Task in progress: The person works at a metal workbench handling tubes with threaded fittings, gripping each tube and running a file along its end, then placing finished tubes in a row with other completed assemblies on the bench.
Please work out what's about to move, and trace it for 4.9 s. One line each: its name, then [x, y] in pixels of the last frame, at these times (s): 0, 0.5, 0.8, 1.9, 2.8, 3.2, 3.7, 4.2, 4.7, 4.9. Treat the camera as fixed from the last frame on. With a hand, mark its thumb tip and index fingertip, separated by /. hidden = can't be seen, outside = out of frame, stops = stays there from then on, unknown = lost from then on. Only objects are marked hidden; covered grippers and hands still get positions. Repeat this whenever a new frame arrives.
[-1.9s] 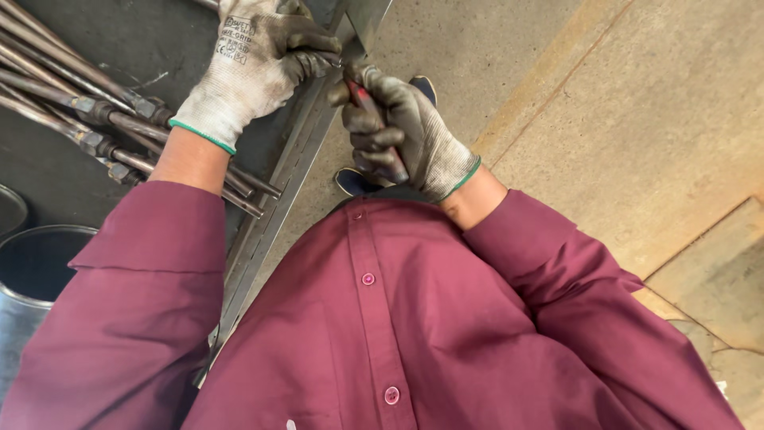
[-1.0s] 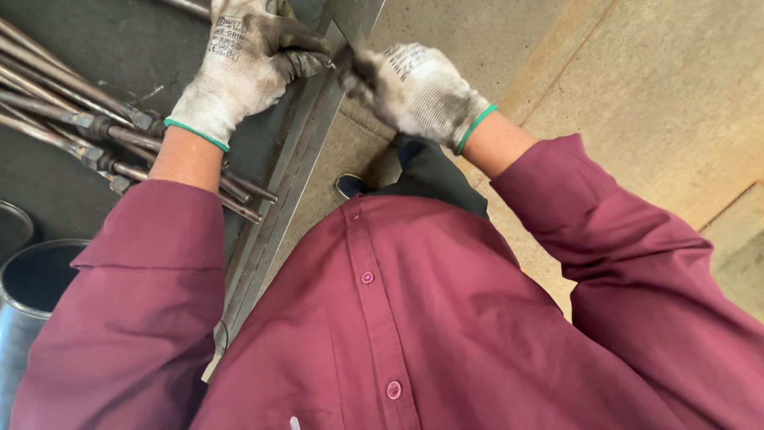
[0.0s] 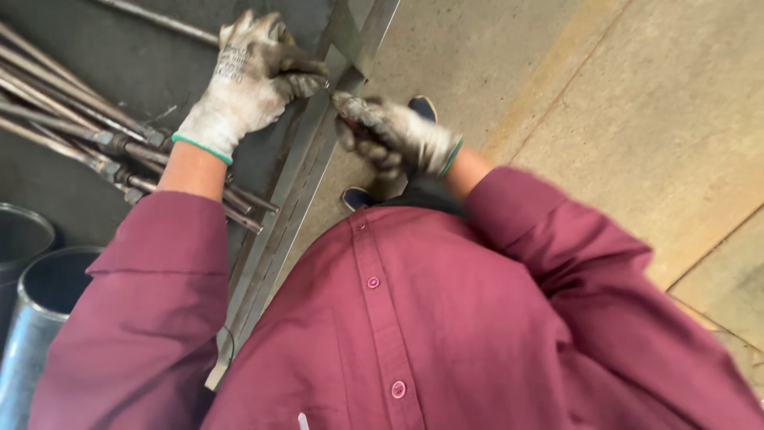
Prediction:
red-handled deburring tool: [357, 124] [441, 129] [392, 190] [321, 203] [334, 141] [326, 125] [322, 181] [322, 146] [333, 140] [327, 132]
metal tube with threaded fittings: [181, 27] [218, 39] [218, 39] [218, 39] hidden hidden hidden hidden hidden hidden
metal tube with threaded fittings: hidden hidden hidden [208, 86] [183, 79] [181, 80] [295, 121] [299, 118] [187, 77] [177, 72]
left hand: [322, 88]/[322, 71] [177, 110]/[159, 65] [170, 146]/[186, 104] [275, 146]/[287, 134] [277, 124]/[285, 109] [290, 130]/[287, 113] [292, 127]/[295, 113] [299, 125]/[296, 113] stops
right hand: [345, 101]/[344, 143] [449, 88]/[424, 123] [389, 156]/[377, 170] [309, 223]/[308, 199] [331, 149]/[331, 122] [328, 136]/[332, 107] [312, 147]/[303, 176] [334, 154]/[330, 130] [323, 146]/[339, 131] [332, 137]/[344, 123]

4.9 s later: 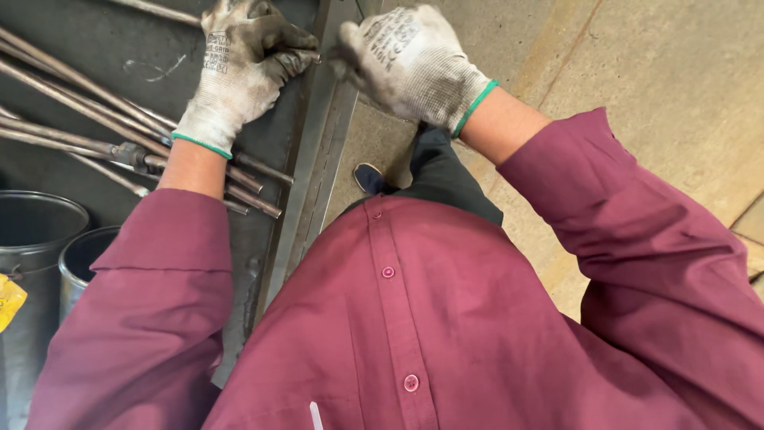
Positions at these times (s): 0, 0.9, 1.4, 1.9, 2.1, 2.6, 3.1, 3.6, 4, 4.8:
red-handled deburring tool: [340, 62] [354, 105] [347, 76] [344, 76] [356, 107] [355, 107] [336, 58] [408, 101] [506, 161] [467, 158]
metal tube with threaded fittings: [170, 13] [163, 14] [182, 26] [183, 24] [169, 10] [168, 2] [176, 16] [173, 16] [252, 58] [252, 58]
left hand: [309, 61]/[304, 48] [307, 64]/[301, 49] [307, 62]/[301, 49] [307, 61]/[301, 48] [308, 63]/[302, 48] [304, 63]/[299, 52] [305, 62]/[301, 50] [303, 62]/[298, 40] [192, 29]/[202, 29] [244, 169]/[245, 136]
right hand: [346, 65]/[357, 49] [327, 71]/[337, 126] [339, 88]/[351, 71] [329, 81]/[344, 83] [331, 74]/[343, 111] [324, 74]/[330, 109] [342, 52]/[353, 51] [401, 59]/[394, 98] [502, 108]/[488, 140] [444, 119]/[444, 147]

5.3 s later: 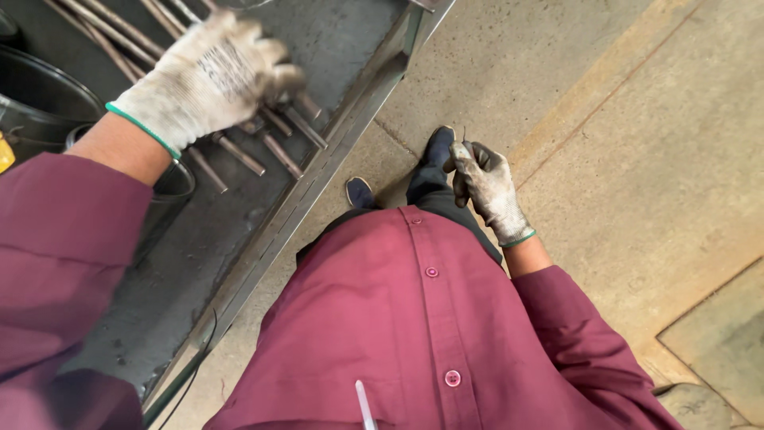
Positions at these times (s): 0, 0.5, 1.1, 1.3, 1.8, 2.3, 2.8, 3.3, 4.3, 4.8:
red-handled deburring tool: [468, 167] [419, 109] [395, 70] [400, 83] [409, 115] [407, 68] [408, 73] [439, 103] [508, 180] [476, 167]
metal tube with threaded fittings: [215, 10] outside [343, 35] [370, 59] [371, 63] [372, 62] [374, 63] [374, 63] [388, 0] [388, 0]
metal tube with threaded fittings: hidden [195, 17] [195, 17] [195, 17] [195, 17] [195, 17] [195, 17] [195, 17] [195, 17] [233, 21]
left hand: [267, 94]/[288, 65] [347, 59]/[352, 36] [350, 62]/[356, 43] [355, 67]/[357, 53] [359, 70]/[359, 54] [360, 71]/[357, 55] [359, 72]/[357, 55] [356, 64]/[354, 49] [279, 15]/[264, 33] [294, 83]/[305, 79]
right hand: [456, 144]/[451, 170] [409, 114]/[412, 97] [392, 86]/[402, 48] [387, 87]/[397, 68] [390, 72]/[370, 100] [402, 74]/[411, 62] [401, 83]/[414, 75] [460, 82]/[421, 114] [529, 142]/[493, 168] [479, 125]/[456, 156]

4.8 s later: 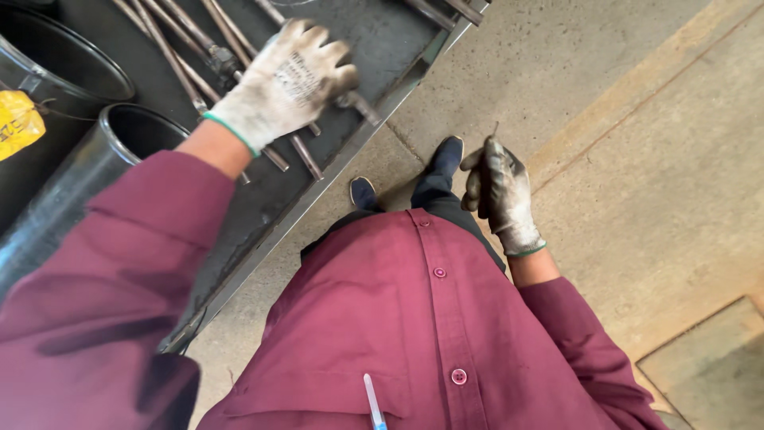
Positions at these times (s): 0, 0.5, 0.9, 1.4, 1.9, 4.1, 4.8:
red-handled deburring tool: [487, 179] [424, 112] [421, 100] [417, 118] [417, 113] [496, 185] [463, 184]
metal tube with threaded fittings: [272, 14] [307, 9] [315, 5] [405, 83] [404, 82] [376, 7] [424, 36]
metal tube with threaded fittings: hidden [222, 24] [222, 24] [222, 24] [222, 24] [222, 24] [208, 6]
left hand: [320, 79]/[330, 77] [379, 86]/[381, 72] [378, 82]/[375, 72] [386, 85]/[383, 73] [389, 86]/[382, 75] [301, 29]/[303, 4] [304, 75]/[316, 63]
right hand: [495, 139]/[468, 166] [414, 117]/[423, 103] [418, 118]/[429, 89] [409, 111]/[405, 115] [412, 116]/[420, 116] [514, 151]/[480, 178] [460, 151]/[441, 169]

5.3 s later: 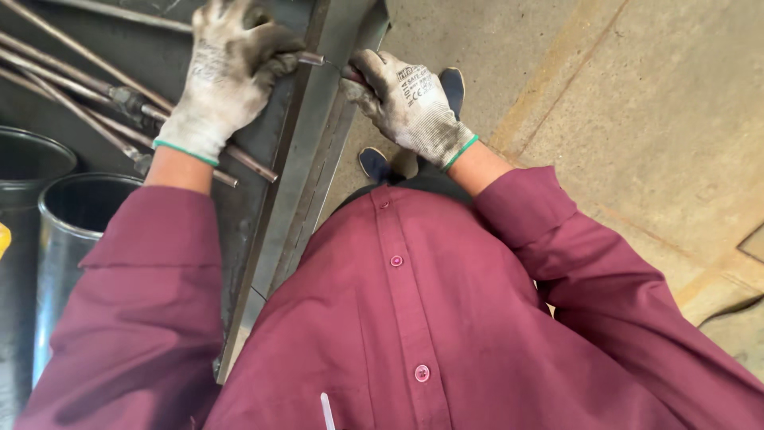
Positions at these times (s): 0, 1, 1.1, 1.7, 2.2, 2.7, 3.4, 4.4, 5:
red-handled deburring tool: [355, 75] [334, 69] [335, 80] [329, 97] [324, 76] [343, 56] [345, 95] [444, 127] [428, 145]
metal tube with threaded fittings: [149, 19] [159, 16] [172, 21] [164, 14] [165, 14] [172, 16] [149, 13] outside hidden
metal tube with threaded fittings: [101, 62] [101, 62] [101, 62] [101, 62] [101, 62] [101, 62] [101, 62] hidden [147, 73]
right hand: [352, 90]/[355, 73] [325, 76]/[333, 62] [317, 80]/[329, 84] [341, 87]/[338, 70] [356, 94]/[332, 53] [325, 64]/[344, 55] [339, 58]/[338, 96] [441, 82]/[427, 124] [415, 104]/[411, 143]

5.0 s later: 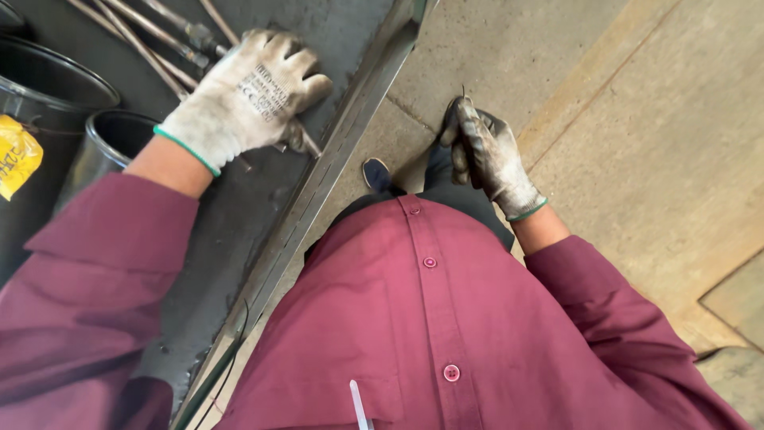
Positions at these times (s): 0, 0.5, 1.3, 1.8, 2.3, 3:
red-handled deburring tool: [469, 146] [463, 151] [391, 53] [391, 57] [408, 98] [406, 75]
metal tube with threaded fittings: [221, 24] outside [331, 14] stops
left hand: [305, 110]/[306, 85] [338, 78]/[353, 38] [346, 41]/[336, 22] [350, 46]/[340, 37] [353, 47]/[342, 35] [356, 42]/[340, 27]
right hand: [465, 104]/[451, 142] [453, 112]/[440, 141] [386, 66]/[393, 42] [379, 56]/[389, 46] [379, 47]/[370, 65] [404, 32]/[403, 88]

